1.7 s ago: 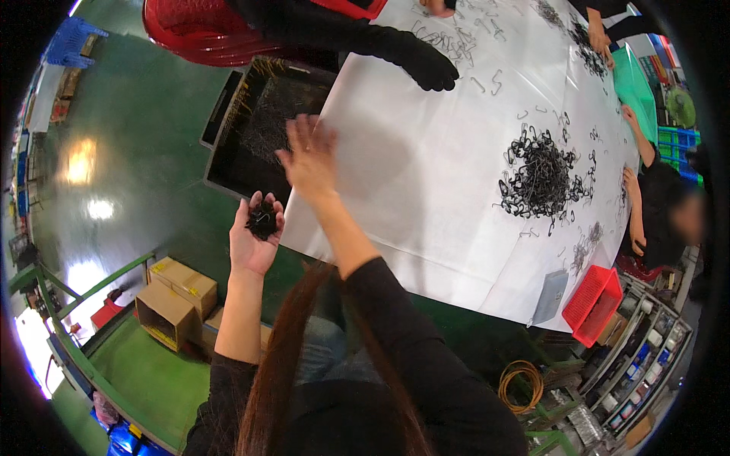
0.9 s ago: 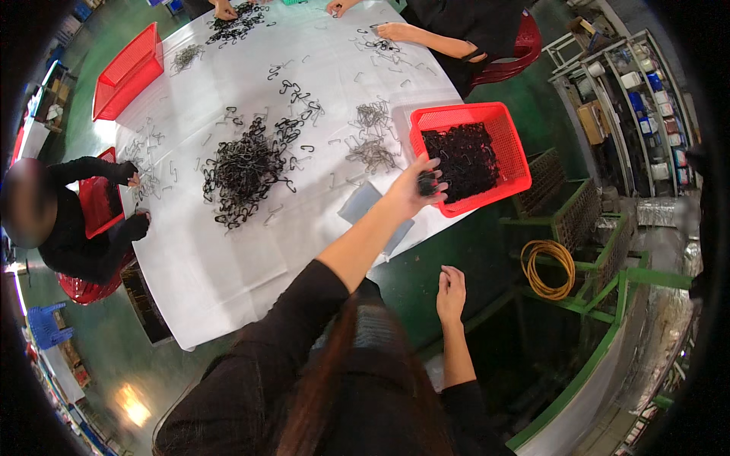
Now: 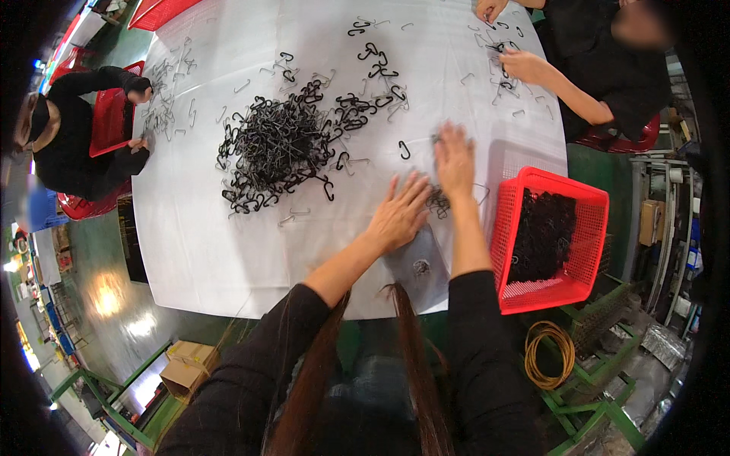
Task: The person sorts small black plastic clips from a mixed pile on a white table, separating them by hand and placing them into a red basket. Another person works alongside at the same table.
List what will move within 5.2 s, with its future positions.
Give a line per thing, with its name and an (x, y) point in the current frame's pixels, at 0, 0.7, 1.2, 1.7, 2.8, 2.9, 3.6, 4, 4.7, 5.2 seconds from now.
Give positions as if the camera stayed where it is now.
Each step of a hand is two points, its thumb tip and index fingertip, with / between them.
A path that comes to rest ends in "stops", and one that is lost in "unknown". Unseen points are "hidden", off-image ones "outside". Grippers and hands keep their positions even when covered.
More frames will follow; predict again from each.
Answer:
grey-blue flat phone case: (417, 268) (321, 318) (199, 331) (174, 330) (164, 341) (163, 341) (157, 339) (155, 310) (390, 254) (390, 254)
pile of thin metal wire hooks: (440, 192) (375, 227) (232, 241) (212, 241) (140, 246) (140, 246) hidden hidden hidden hidden
tangled clump of black clips and wires: (277, 139) (277, 139) (277, 139) (277, 139) (277, 139) (277, 139) (277, 139) (277, 139) (277, 139) (237, 107)
left hand: (424, 214)/(422, 184) (305, 308)/(301, 294) (192, 326)/(194, 316) (170, 328)/(174, 320) (171, 350)/(173, 344) (170, 349)/(172, 343) (167, 347)/(170, 340) (171, 312)/(177, 306) (249, 269)/(255, 263) (248, 251)/(253, 245)
right hand: (434, 147)/(440, 128) (364, 210)/(370, 189) (227, 232)/(231, 216) (242, 239)/(250, 219) (136, 266)/(127, 251) (135, 262)/(126, 247) (159, 260)/(151, 244) (181, 310)/(184, 288) (306, 180)/(340, 123) (255, 108)/(252, 82)

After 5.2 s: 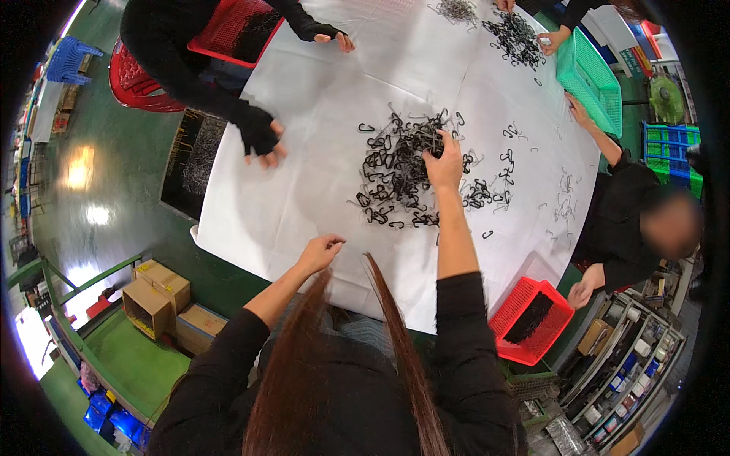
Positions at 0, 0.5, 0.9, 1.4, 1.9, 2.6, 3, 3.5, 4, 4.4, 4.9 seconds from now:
tangled clump of black clips and wires: (422, 145) (489, 139) (510, 156) (488, 178) (487, 197) (512, 163) (490, 165) (478, 189) (443, 190) (422, 182) (417, 178)
left hand: (341, 244)/(343, 239) (370, 196)/(374, 190) (442, 145)/(447, 154) (464, 150)/(461, 149) (430, 184)/(427, 185) (414, 181)/(430, 164) (415, 172)/(418, 159) (457, 180)/(457, 177) (415, 166)/(423, 175) (394, 158)/(408, 164) (411, 162)/(417, 161)
right hand: (428, 150)/(440, 131) (492, 139)/(502, 130) (515, 149)/(524, 138) (499, 175)/(511, 165) (493, 191)/(500, 180) (519, 158)/(527, 151) (502, 157)/(507, 149) (483, 199)/(492, 176) (456, 204)/(466, 185) (432, 188)/(440, 170) (423, 188)/(432, 158)

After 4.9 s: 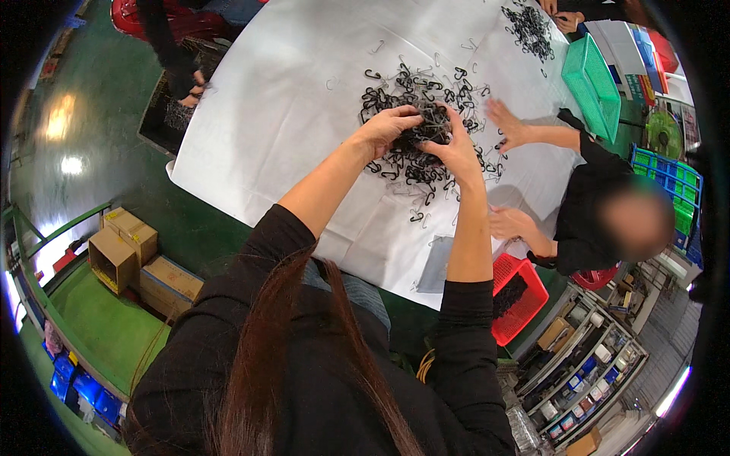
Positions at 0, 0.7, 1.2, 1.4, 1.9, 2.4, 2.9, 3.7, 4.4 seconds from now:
tangled clump of black clips and wires: (424, 125) (453, 147) (489, 169) (477, 163) (460, 185) (452, 188) (391, 146) (394, 145) (432, 149)
small batch of black clips and wires: hidden hidden hidden (373, 152) (370, 154) (343, 147) (331, 143) (317, 150) (311, 148)
left hand: (419, 110)/(423, 112) (381, 129)/(381, 127) (369, 160)/(383, 150) (351, 155)/(363, 143) (363, 171)/(375, 162) (336, 147)/(342, 132) (329, 139)/(327, 121) (382, 138)/(386, 136) (311, 138)/(315, 122)
right hand: (427, 137)/(439, 111) (458, 148)/(465, 143) (494, 170)/(493, 172) (487, 164)/(485, 169) (469, 186)/(473, 177) (469, 185)/(469, 180) (407, 141)/(405, 132) (392, 151)/(400, 137) (458, 150)/(467, 134)

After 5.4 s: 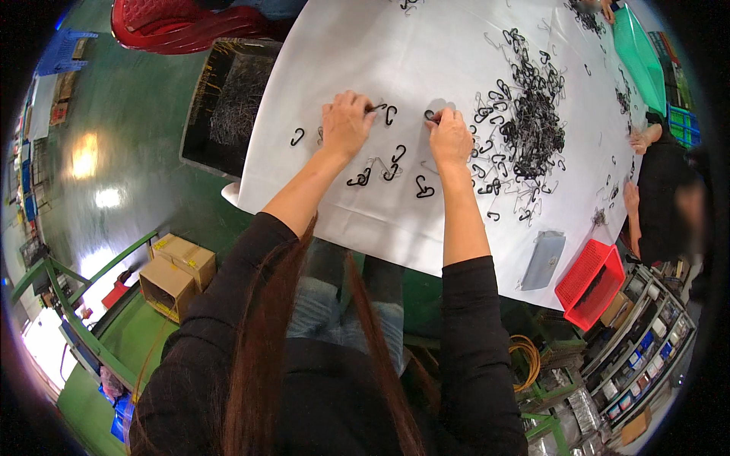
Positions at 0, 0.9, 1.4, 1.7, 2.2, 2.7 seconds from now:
few black plastic clips: (374, 108) (394, 118) (396, 146) (378, 167) (353, 123) (293, 150)
few black plastic clips: (433, 116) (471, 158) (445, 130) (451, 161) (390, 138) (448, 182)
left hand: (372, 117)/(369, 105) (399, 122)/(388, 114) (402, 152)/(391, 144) (389, 165)/(387, 161) (363, 126)/(350, 124) (301, 127)/(305, 131)
right hand: (432, 123)/(442, 117) (470, 147)/(465, 143) (437, 135)/(449, 133) (449, 149)/(444, 145) (390, 138)/(397, 135) (435, 160)/(432, 158)

